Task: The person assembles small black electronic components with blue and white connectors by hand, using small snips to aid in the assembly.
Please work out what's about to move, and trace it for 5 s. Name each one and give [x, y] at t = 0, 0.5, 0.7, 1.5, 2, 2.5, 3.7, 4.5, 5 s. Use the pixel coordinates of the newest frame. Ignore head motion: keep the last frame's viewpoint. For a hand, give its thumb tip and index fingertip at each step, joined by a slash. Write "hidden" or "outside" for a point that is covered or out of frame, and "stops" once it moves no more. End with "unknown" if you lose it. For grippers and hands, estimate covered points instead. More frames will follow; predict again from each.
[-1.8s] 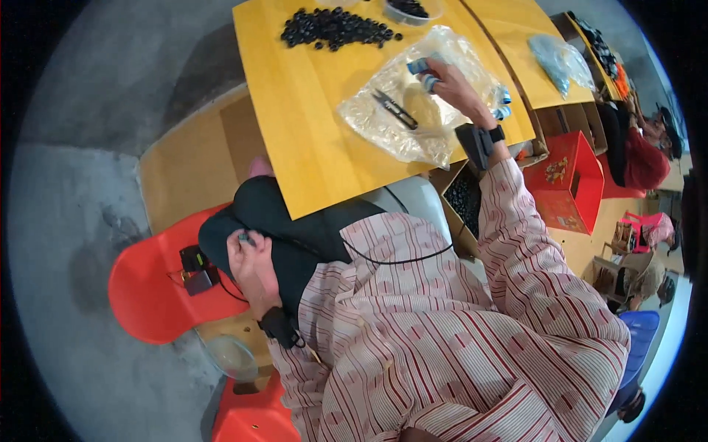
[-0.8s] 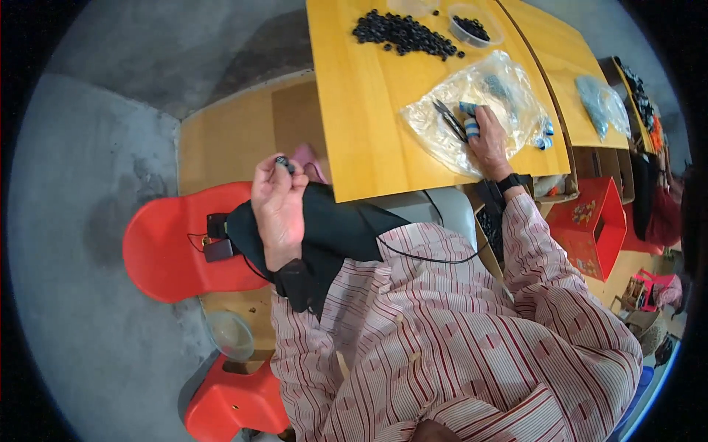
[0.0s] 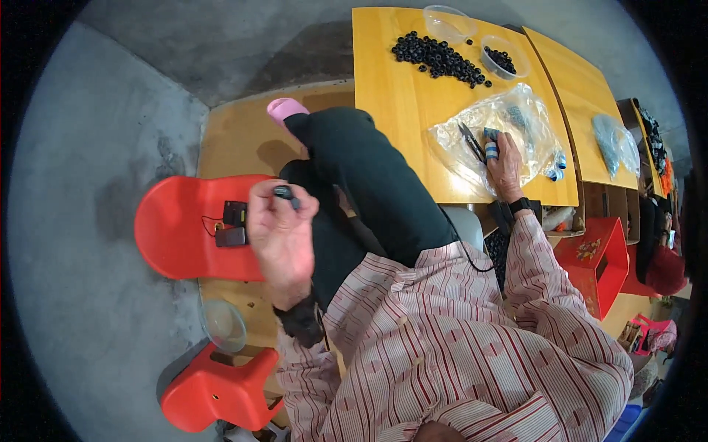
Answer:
round black plastic housing: [284, 193] [377, 194] [374, 189] [425, 176] [424, 191] [430, 203] [423, 213] [428, 218] hidden
small black plastic insert: hidden hidden hidden hidden [442, 194] [447, 195] [435, 211] [433, 216] hidden
left hand: [279, 207]/[277, 187] [375, 202]/[374, 187] [372, 196]/[372, 181] [422, 181]/[420, 170] [426, 198]/[419, 183] [433, 213]/[426, 196] [424, 220]/[419, 206] [416, 223]/[421, 215] [413, 227]/[420, 221]
right hand: [490, 144]/[493, 137] [487, 146]/[488, 136] [486, 146]/[487, 137] [446, 190]/[448, 156] [447, 202]/[444, 172] [456, 199]/[447, 173] [443, 217]/[437, 195] [430, 228]/[428, 189] [427, 234]/[423, 200]

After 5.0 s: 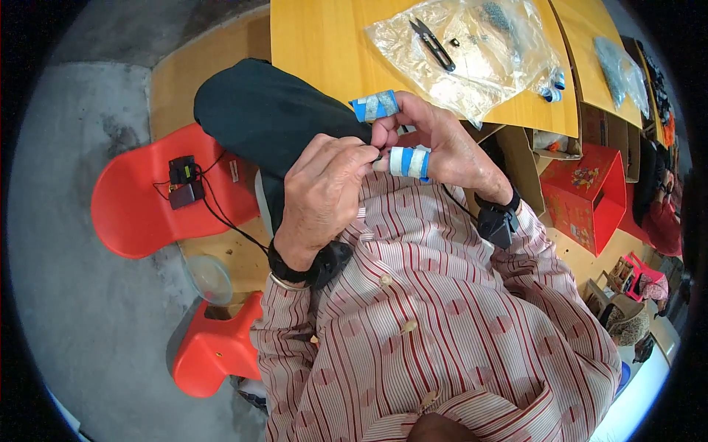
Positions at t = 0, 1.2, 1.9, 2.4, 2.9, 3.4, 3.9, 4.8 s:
left hand: [361, 160]/[368, 152] [353, 178]/[369, 159] [351, 183]/[358, 169] [351, 189]/[357, 176] [349, 189]/[355, 176] [349, 193]/[357, 179] [334, 186]/[319, 156] [346, 181]/[332, 155]
right hand: [381, 169]/[370, 123] [373, 194]/[378, 163] [359, 204]/[359, 182] [356, 204]/[359, 186] [355, 208]/[357, 186] [357, 209]/[355, 183] [361, 220]/[363, 175] [362, 207]/[360, 175]

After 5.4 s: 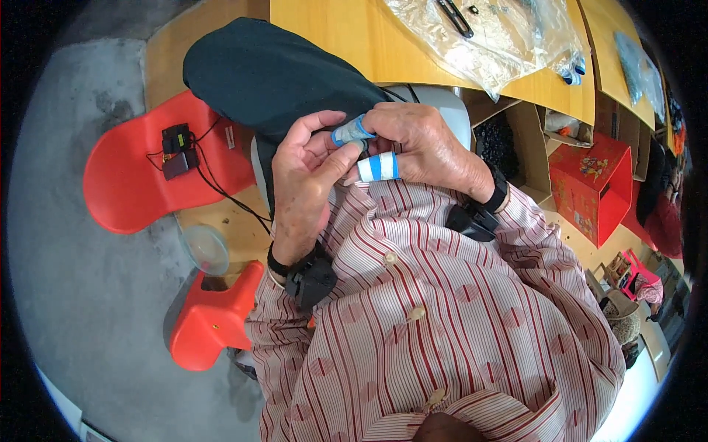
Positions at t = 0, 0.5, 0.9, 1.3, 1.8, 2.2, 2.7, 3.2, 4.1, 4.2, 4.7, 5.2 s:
round black plastic housing: [363, 147] [360, 143] [361, 142] [361, 140] [361, 135] [361, 141] [361, 148] [359, 147] [356, 165] stops
small black plastic insert: hidden hidden hidden hidden hidden [365, 153] [363, 160] [361, 158] [361, 176] [360, 177] stops
left hand: [353, 145]/[341, 115] [348, 141]/[340, 117] [349, 139]/[341, 114] [348, 135]/[340, 113] [351, 129]/[339, 107] [385, 185]/[349, 117] [383, 186]/[353, 124] [377, 186]/[351, 122] [386, 202]/[354, 127] [386, 201]/[354, 128] [388, 217]/[353, 130] [377, 204]/[357, 132]
right hand: [361, 172]/[365, 139] [358, 169]/[374, 135] [361, 165]/[373, 135] [362, 164]/[373, 135] [359, 162]/[371, 131] [360, 169]/[370, 135] [360, 179]/[373, 142] [358, 176]/[371, 140] [358, 198]/[375, 157] [359, 197]/[375, 158] [362, 194]/[370, 160] [362, 191]/[377, 161]

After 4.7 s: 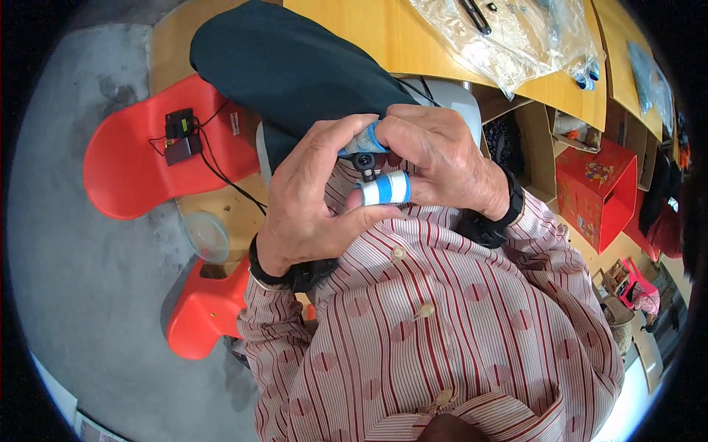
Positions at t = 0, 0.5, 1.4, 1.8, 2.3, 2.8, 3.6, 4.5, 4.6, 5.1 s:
round black plastic housing: [364, 161] [366, 159] [384, 123] [390, 122] [388, 127] [384, 130] hidden hidden hidden hidden
small black plastic insert: [368, 175] [368, 171] [395, 123] [400, 119] [398, 121] [394, 130] hidden hidden hidden hidden
left hand: [399, 211]/[368, 118] [389, 197]/[372, 121] [374, 155]/[377, 106] [382, 146]/[380, 107] [382, 143]/[380, 110] [381, 156]/[383, 113] [384, 147]/[403, 123] [466, 129]/[468, 129] [467, 132]/[468, 129] [452, 132]/[456, 130]
right hand: [373, 186]/[383, 151] [373, 183]/[391, 152] [410, 88]/[389, 129] [430, 74]/[368, 120] [428, 78]/[362, 128] [399, 132]/[368, 128] [386, 161]/[382, 144] [472, 129]/[463, 129] [473, 126]/[464, 127] [478, 126]/[469, 131]

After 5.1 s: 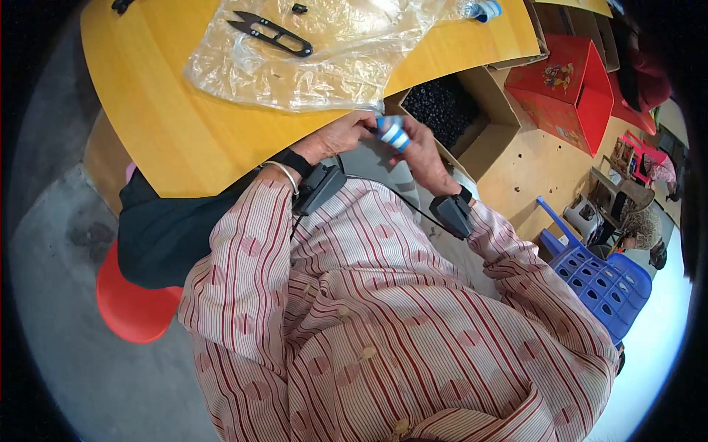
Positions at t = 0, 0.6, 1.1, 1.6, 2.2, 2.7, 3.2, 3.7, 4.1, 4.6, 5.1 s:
round black plastic housing: hidden hidden hidden hidden hidden hidden hidden [407, 151] [337, 201] [347, 205] [401, 161]
left hand: [368, 137]/[371, 132] [377, 140]/[386, 130] [374, 135]/[380, 120] [381, 139]/[384, 124] [387, 144]/[387, 133] [392, 150]/[392, 141] [394, 146]/[391, 137] [400, 161]/[397, 151] [327, 216]/[335, 204] [313, 210]/[327, 205] [217, 173]/[233, 174]
right hand: [385, 124]/[383, 128] [387, 86]/[392, 85] [382, 97]/[394, 99] [388, 109]/[399, 109] [412, 116]/[411, 115] [409, 115]/[411, 115] [405, 99]/[404, 92] [424, 171]/[433, 136] [365, 199]/[356, 163] [355, 216]/[353, 191] [392, 184]/[420, 156]

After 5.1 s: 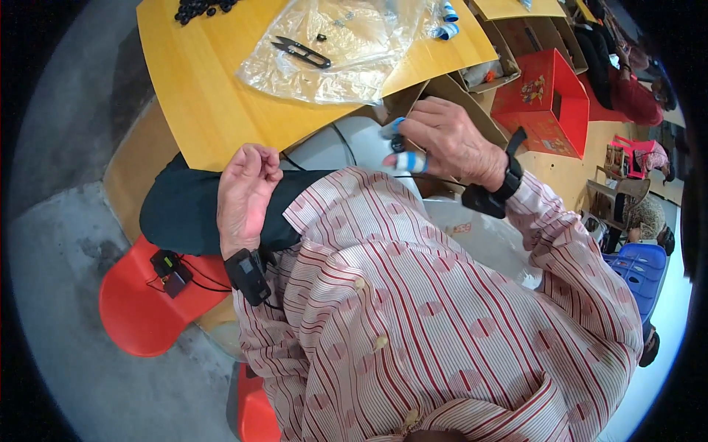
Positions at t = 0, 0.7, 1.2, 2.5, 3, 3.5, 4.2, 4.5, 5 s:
left hand: [251, 151]/[263, 158] [263, 156]/[271, 161] [238, 118]/[246, 126] [207, 55]/[205, 55] [245, 128]/[252, 128] stops
right hand: [394, 164]/[412, 138] [461, 114]/[456, 101] [354, 44]/[338, 25] [378, 26]/[379, 12] [360, 35]/[355, 20] [363, 31]/[358, 20] [379, 23]/[359, 9] [385, 5]/outside [392, 20]/[388, 8]

